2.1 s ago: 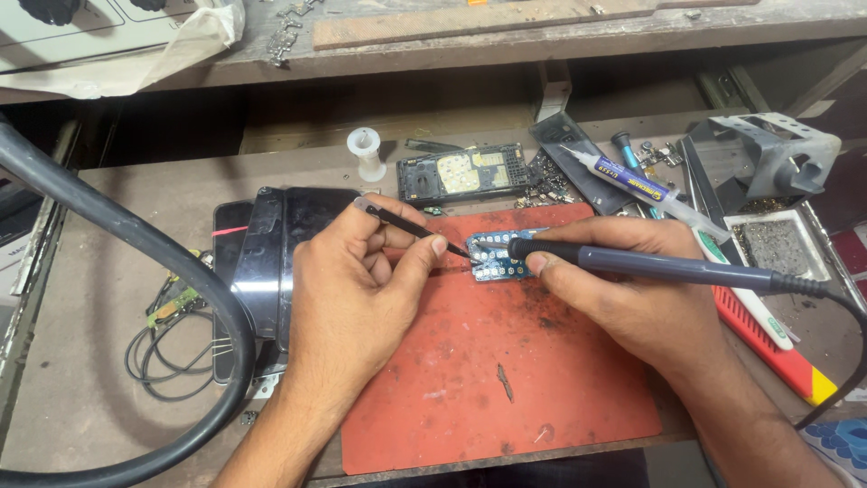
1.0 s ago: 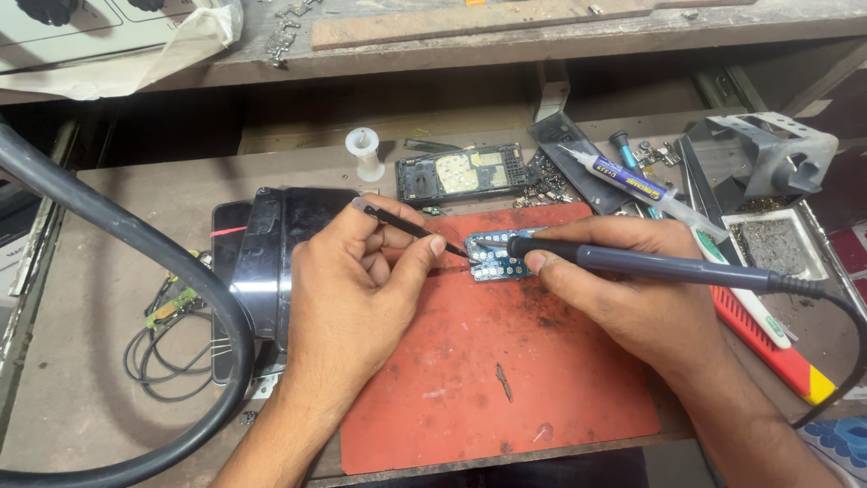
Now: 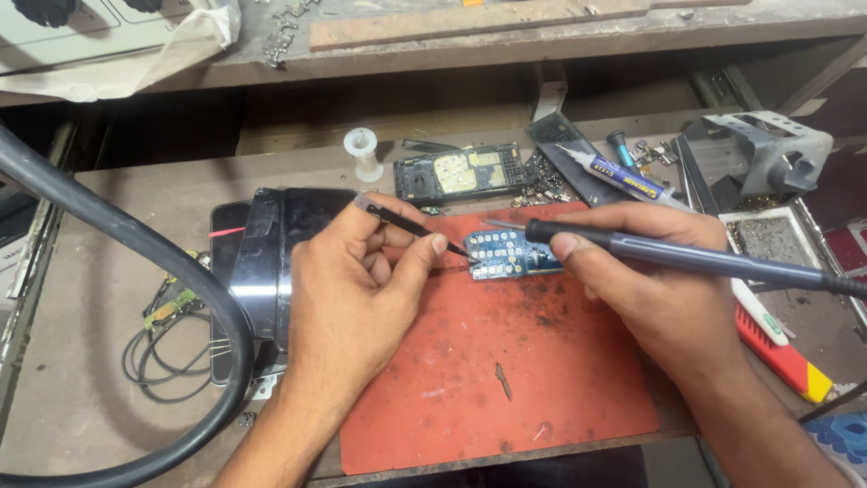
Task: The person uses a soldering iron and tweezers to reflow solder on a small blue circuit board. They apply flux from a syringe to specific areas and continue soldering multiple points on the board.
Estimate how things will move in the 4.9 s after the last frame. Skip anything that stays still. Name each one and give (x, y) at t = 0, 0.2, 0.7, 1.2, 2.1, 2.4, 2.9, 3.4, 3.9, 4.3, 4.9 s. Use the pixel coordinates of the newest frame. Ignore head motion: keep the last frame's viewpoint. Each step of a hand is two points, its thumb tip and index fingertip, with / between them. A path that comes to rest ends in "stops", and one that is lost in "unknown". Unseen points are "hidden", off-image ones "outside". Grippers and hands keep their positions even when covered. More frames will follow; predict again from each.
blue-grey soldering iron: (667, 253) (677, 251) (717, 259) (721, 272) (726, 287) (725, 285) (726, 285) (726, 288) (727, 283) (716, 288) (696, 289)
black tweezers: (417, 229) (421, 230) (422, 233) (431, 226) (453, 215) stops
left hand: (434, 242)/(420, 238) (436, 240)/(422, 238) (436, 242)/(422, 238) (445, 237)/(433, 234) (467, 225)/(456, 220) stops
right hand: (561, 248)/(558, 231) (574, 247)/(567, 232) (610, 261)/(598, 247) (618, 265)/(609, 247) (617, 277)/(612, 255) (616, 279)/(613, 252) (619, 275)/(613, 257) (620, 280)/(612, 258) (620, 274)/(612, 260) (612, 281)/(606, 259) (596, 284)/(592, 265)

